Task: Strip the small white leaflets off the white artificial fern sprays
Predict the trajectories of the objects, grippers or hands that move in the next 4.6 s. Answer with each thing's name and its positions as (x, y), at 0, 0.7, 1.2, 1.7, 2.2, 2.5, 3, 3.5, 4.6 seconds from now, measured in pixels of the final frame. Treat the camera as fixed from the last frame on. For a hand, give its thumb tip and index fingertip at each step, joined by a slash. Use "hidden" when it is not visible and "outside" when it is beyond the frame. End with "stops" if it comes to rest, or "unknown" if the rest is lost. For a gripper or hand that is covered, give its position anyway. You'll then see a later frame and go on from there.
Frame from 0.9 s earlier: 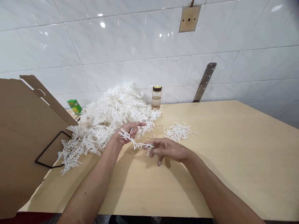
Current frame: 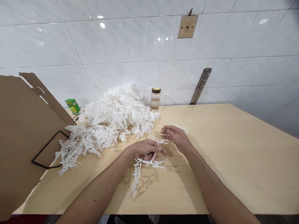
bare white fern stem: (143, 167) (153, 154) (194, 111) (258, 118) stops
leafy white fern spray: hidden hidden hidden (139, 129) (139, 132) (147, 138) (145, 138) (145, 136) (154, 138)
left hand: (166, 150)/(167, 156) (155, 134)/(156, 134) (152, 130)/(154, 134) (144, 132)/(143, 128) (149, 135)/(148, 135) (166, 150)/(167, 152) (156, 141)/(161, 137) (148, 125)/(144, 127) (154, 136)/(152, 132)
right hand: (165, 129)/(165, 129) (157, 138)/(153, 144) (200, 115)/(196, 117) (169, 127)/(170, 127) (156, 135)/(156, 133) (161, 130)/(162, 130) (161, 130)/(158, 132) (163, 130)/(160, 129) (166, 129)/(164, 127)

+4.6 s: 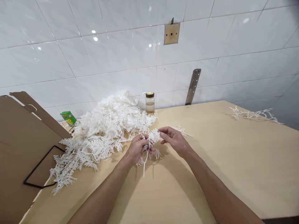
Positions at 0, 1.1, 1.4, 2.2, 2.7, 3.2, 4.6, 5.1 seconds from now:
left hand: (150, 143)/(148, 138) (150, 141)/(149, 140) (150, 143)/(151, 140) (154, 146)/(155, 144) (151, 148)/(154, 145) (150, 147)/(152, 149) (148, 147)/(153, 144) (149, 147)/(153, 147)
right hand: (161, 133)/(159, 131) (158, 134)/(159, 139) (157, 137)/(158, 141) (157, 139)/(157, 143) (158, 138)/(158, 141) (158, 138)/(157, 141) (156, 140)/(154, 141) (156, 141)/(154, 143)

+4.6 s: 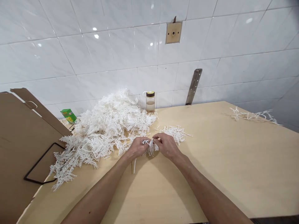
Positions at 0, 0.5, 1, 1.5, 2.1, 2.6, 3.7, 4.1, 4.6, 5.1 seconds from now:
left hand: (147, 146)/(153, 143) (148, 146)/(152, 146) (147, 147)/(152, 149) (145, 148)/(153, 148) (146, 142)/(150, 138) (146, 144)/(153, 141) (144, 144)/(148, 143) (149, 138)/(149, 140) (150, 140)/(149, 138) (149, 142)/(150, 141)
right hand: (156, 140)/(153, 140) (156, 140)/(154, 142) (158, 140)/(156, 142) (166, 135)/(163, 138) (155, 137)/(154, 138) (154, 140)/(154, 141) (168, 135)/(166, 136) (166, 132)/(164, 132) (151, 140)/(150, 141) (151, 144)/(152, 145)

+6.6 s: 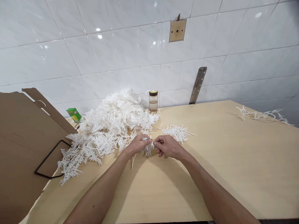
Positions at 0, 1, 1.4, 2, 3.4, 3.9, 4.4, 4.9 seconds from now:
leafy white fern spray: (148, 146) (150, 148) (149, 144) (148, 146) (148, 143) (148, 139) (150, 145) (150, 149)
left hand: (154, 140)/(150, 144) (156, 144)/(152, 146) (154, 139)/(151, 142) (154, 142)/(152, 146) (154, 141)/(154, 137) (151, 137)/(148, 129) (152, 136)/(151, 138) (153, 140)/(152, 142)
right hand: (155, 144)/(156, 147) (166, 136)/(164, 138) (158, 137)/(157, 138) (157, 143)/(156, 147) (159, 134)/(158, 137) (158, 133)/(159, 139) (159, 134)/(161, 139) (157, 137)/(158, 139)

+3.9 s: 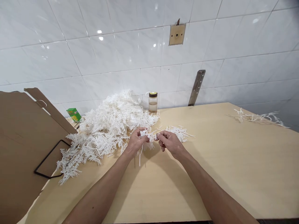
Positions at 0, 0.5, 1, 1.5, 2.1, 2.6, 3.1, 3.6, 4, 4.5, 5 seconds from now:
leafy white fern spray: (148, 139) (149, 145) (149, 150) (148, 152) (149, 153) (148, 155) (145, 156) (145, 155) (144, 148) stops
left hand: (150, 138)/(147, 130) (151, 137)/(151, 138) (152, 141)/(151, 143) (154, 141)/(150, 143) (150, 140)/(150, 142) (150, 142)/(151, 144) (150, 143)/(151, 144) (149, 143)/(150, 143) (146, 138)/(146, 139) stops
right hand: (157, 134)/(158, 140) (158, 135)/(160, 139) (156, 137)/(157, 140) (156, 137)/(158, 138) (151, 144)/(149, 145) (153, 146)/(152, 150) (152, 147)/(153, 150) (151, 145)/(152, 148) (150, 145)/(150, 147) (154, 140)/(152, 139) (151, 141)/(149, 145)

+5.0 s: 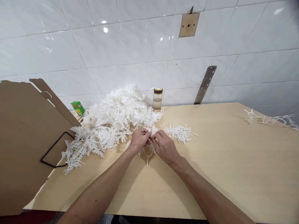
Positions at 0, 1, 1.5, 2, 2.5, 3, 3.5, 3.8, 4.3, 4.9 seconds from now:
leafy white fern spray: (149, 145) (152, 146) (151, 147) (151, 147) (152, 149) (152, 150) (152, 148) (153, 150) (151, 153) (152, 149)
left hand: (153, 133)/(151, 136) (157, 136)/(154, 137) (157, 136)/(155, 139) (156, 136)/(153, 139) (155, 137)/(153, 141) (156, 140)/(153, 144) (155, 136)/(153, 141) (156, 137)/(154, 141) (154, 140)/(153, 144) (157, 138)/(155, 142)
right hand: (154, 138)/(152, 141) (162, 132)/(161, 131) (160, 133)/(160, 138) (160, 133)/(161, 138) (161, 134)/(160, 136) (166, 132)/(165, 135) (161, 134)/(160, 136) (160, 136)/(158, 138) (160, 138)/(159, 142) (170, 133)/(168, 135)

